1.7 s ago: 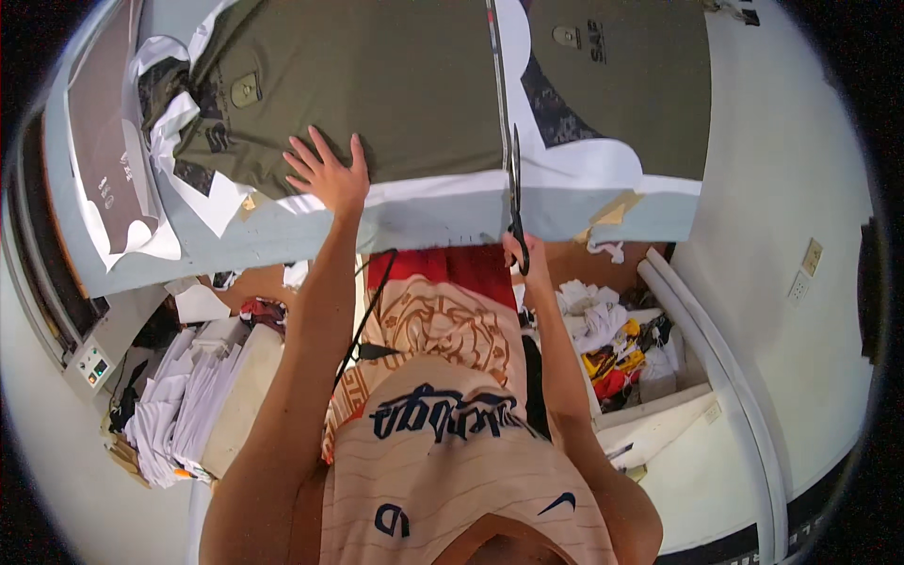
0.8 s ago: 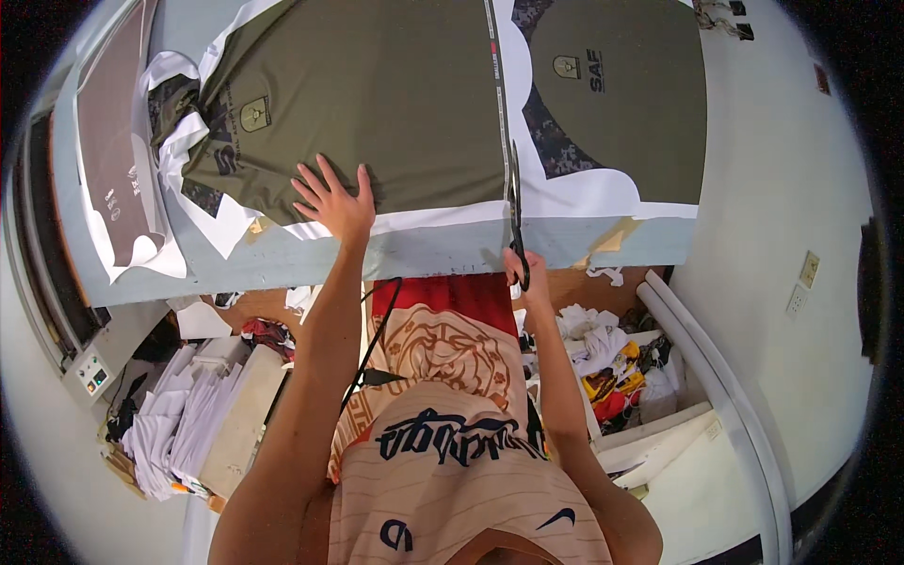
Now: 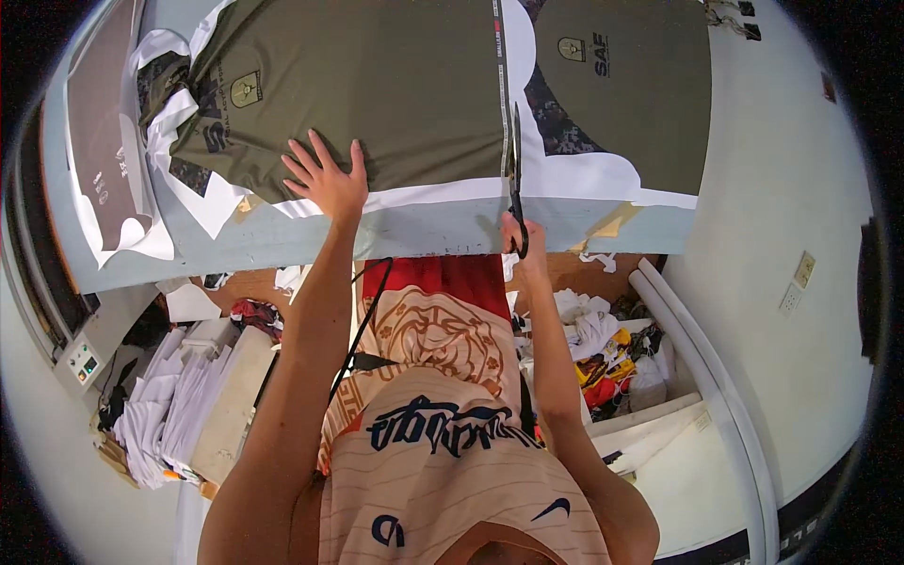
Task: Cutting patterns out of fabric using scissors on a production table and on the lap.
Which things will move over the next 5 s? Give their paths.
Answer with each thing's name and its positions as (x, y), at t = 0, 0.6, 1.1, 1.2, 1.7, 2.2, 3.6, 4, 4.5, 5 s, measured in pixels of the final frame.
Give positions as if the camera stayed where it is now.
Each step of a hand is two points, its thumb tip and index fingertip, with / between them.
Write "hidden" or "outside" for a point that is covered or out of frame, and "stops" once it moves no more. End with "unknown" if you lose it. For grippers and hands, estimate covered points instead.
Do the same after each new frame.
black-handled tailor's scissors: (516, 191) (513, 176) (512, 168) (514, 166) (515, 151) (518, 132) (522, 78) (519, 68) (521, 38) (520, 15)
right hand: (503, 212)/(507, 236) (499, 201)/(508, 228) (499, 190)/(507, 217) (499, 190)/(508, 218) (501, 175)/(511, 204) (504, 152)/(510, 187) (511, 96)/(518, 135) (505, 85)/(517, 121) (509, 55)/(519, 91) (510, 30)/(520, 63)

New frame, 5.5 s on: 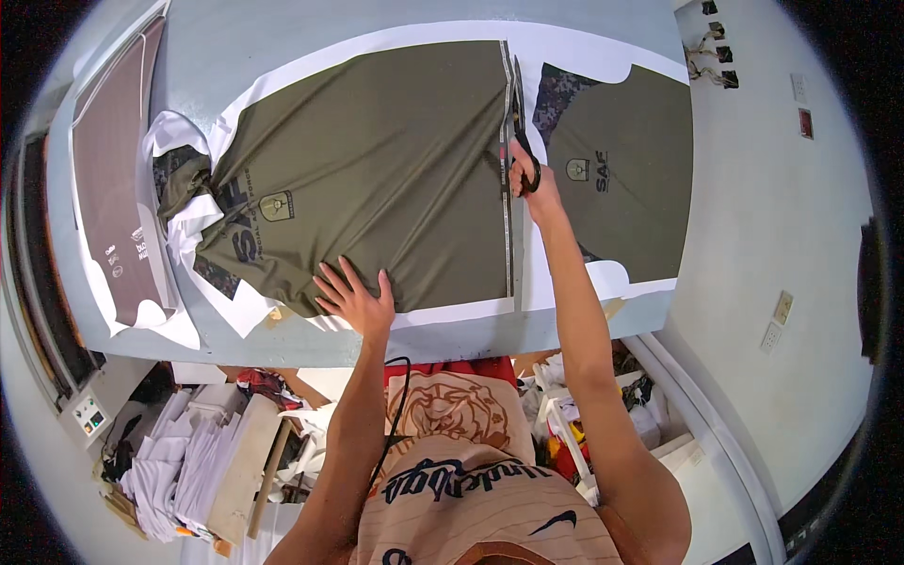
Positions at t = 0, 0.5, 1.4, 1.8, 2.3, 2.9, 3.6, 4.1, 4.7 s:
black-handled tailor's scissors: (518, 126) (515, 119) (519, 89) (520, 82) (514, 74) (515, 66) (521, 53) (541, 70) (527, 96)
olive shirt panel with large SAF logo: (371, 184) (371, 184) (371, 184) (371, 184) (371, 184) (371, 184) (371, 184) (309, 160) (183, 192)
right hand: (511, 143)/(520, 174) (507, 133)/(519, 162) (515, 101)/(523, 132) (518, 92)/(524, 124) (506, 88)/(518, 114) (514, 79)/(522, 108) (518, 63)/(529, 90) (532, 78)/(538, 104) (497, 124)/(500, 140)

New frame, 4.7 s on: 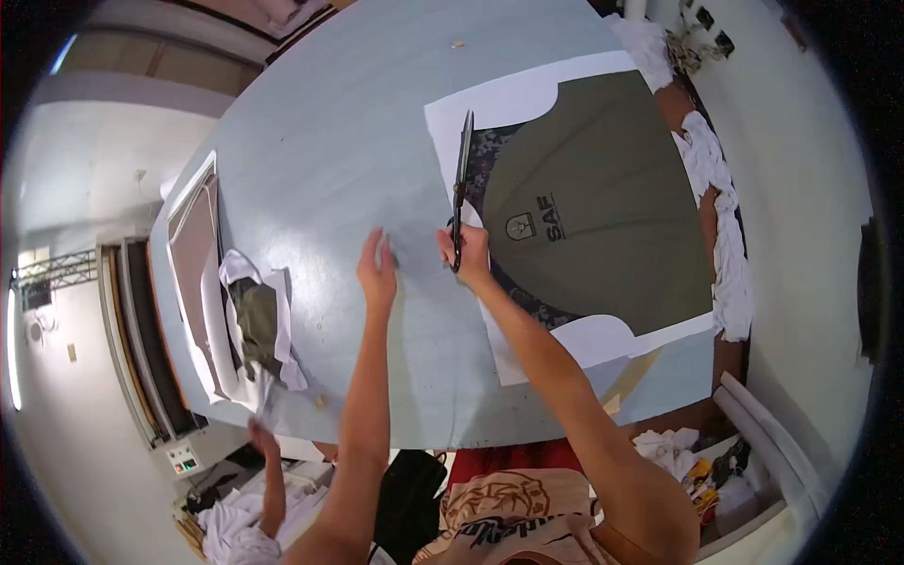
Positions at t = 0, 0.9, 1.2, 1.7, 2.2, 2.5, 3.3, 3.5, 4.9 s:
black-handled tailor's scissors: (459, 195) (461, 375) (415, 390) (477, 373) (420, 414) (426, 403) (641, 376) (650, 377) (555, 426)
long fabric sheet with olive shirt prints: (586, 215) (484, 231) (430, 253) (418, 264) (395, 306) (415, 287) (495, 268) (481, 273) (440, 282)
left hand: (386, 242)/(381, 229) (308, 242)/(294, 221) (302, 292)/(278, 275) (341, 365)/(307, 343) (293, 352)/(273, 342) (302, 289)/(285, 274) (397, 336)/(353, 315) (389, 363)/(341, 340) (570, 435)/(575, 419)
right hand: (434, 234)/(446, 246) (454, 399)/(483, 381) (419, 422)/(437, 400) (471, 404)/(494, 398) (420, 443)/(441, 432) (425, 431)/(446, 423) (617, 409)/(632, 415) (626, 407)/(640, 417) (552, 488)/(590, 457)

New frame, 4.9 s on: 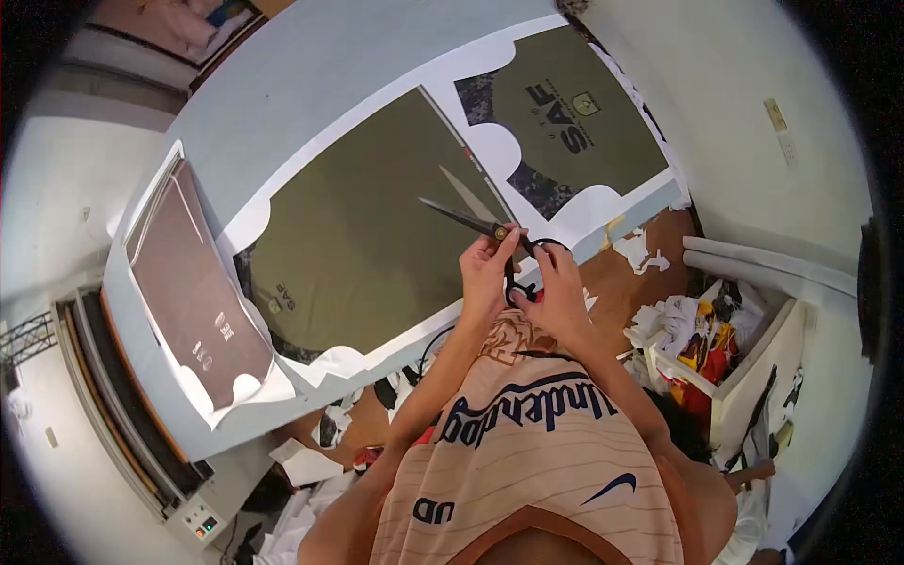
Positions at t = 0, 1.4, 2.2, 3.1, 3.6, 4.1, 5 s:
black-handled tailor's scissors: (500, 233) (458, 252) (408, 305) (398, 471) (411, 525) (395, 552) (386, 550)
left hand: (511, 232)/(512, 226) (463, 258)/(459, 246) (417, 301)/(415, 300) (395, 467)/(398, 462) (404, 524)/(406, 520) (390, 551)/(391, 548) (382, 550)/(383, 547)
right hand: (521, 291)/(534, 249) (473, 259)/(475, 251) (480, 262)/(478, 241) (424, 273)/(415, 245) (337, 319)/(329, 304) outside outside

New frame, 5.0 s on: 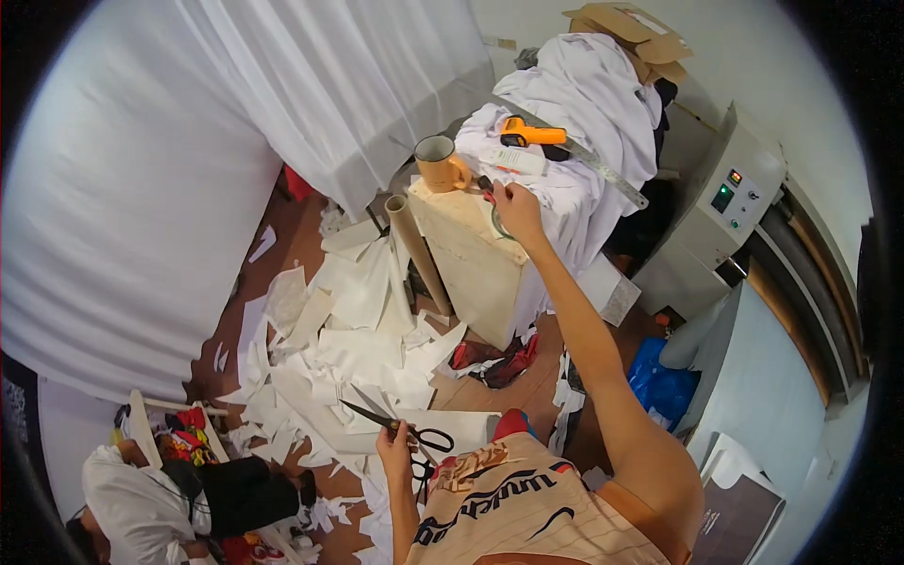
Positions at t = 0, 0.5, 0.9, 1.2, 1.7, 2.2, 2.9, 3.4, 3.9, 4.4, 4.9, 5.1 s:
black-handled tailor's scissors: (395, 427) (393, 446) (391, 504) outside outside outside outside outside stops
red-handled pliers: (487, 188) (493, 127) (404, 363) (343, 523) outside outside outside outside outside stops
left hand: (403, 421)/(404, 423) (401, 440)/(402, 441) (397, 499)/(398, 494) outside outside outside outside outside outside outside outside outside
right hand: (494, 185)/(502, 198) (523, 148)/(513, 154) (411, 362)/(380, 325) (350, 515)/(348, 525) outside outside outside outside outside outside outside outside

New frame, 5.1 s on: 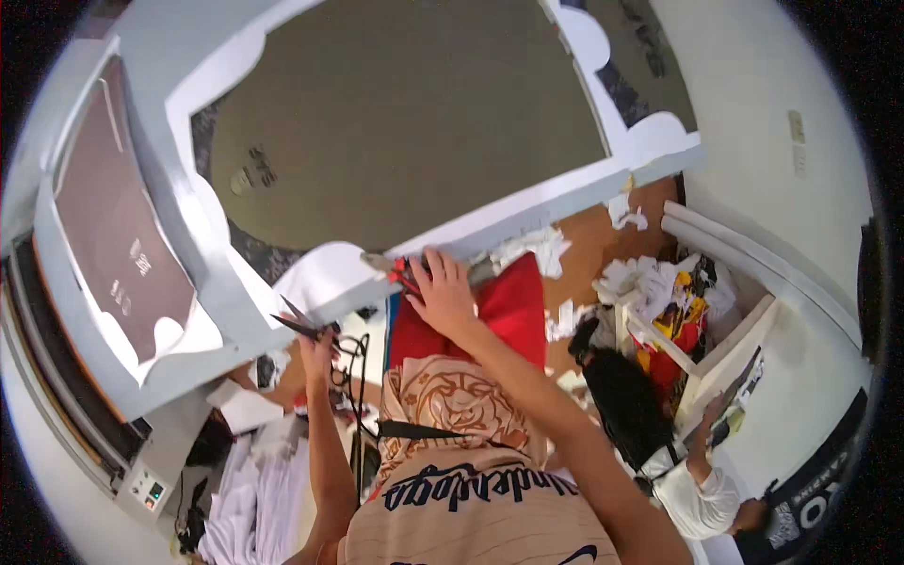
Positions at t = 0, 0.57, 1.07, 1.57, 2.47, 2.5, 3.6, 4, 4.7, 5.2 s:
black-handled tailor's scissors: (316, 335) (315, 322) (296, 322) (264, 321) (427, 428) (421, 429) (477, 462) (614, 499) (595, 475) (587, 422)
red-handled pliers: (400, 273) (425, 271) (451, 270) (502, 286) (690, 294) (676, 297) (648, 524) (604, 524) (599, 511) (591, 492)
left hand: (329, 329)/(300, 312) (325, 326)/(285, 302) (308, 329)/(286, 305) (286, 332)/(287, 319) (527, 457)/(534, 320) (514, 459)/(522, 327) (583, 477)/(580, 377) (680, 485)/(700, 426) (630, 462)/(664, 427) (599, 428)/(630, 393)
right hand: (414, 295)/(415, 257) (432, 292)/(432, 268) (432, 311)/(426, 285) (487, 379)/(453, 309) (601, 380)/(628, 330) (596, 382)/(625, 332) outside/(550, 549) outside/(528, 553) outside/(535, 528) (627, 521)/(547, 529)

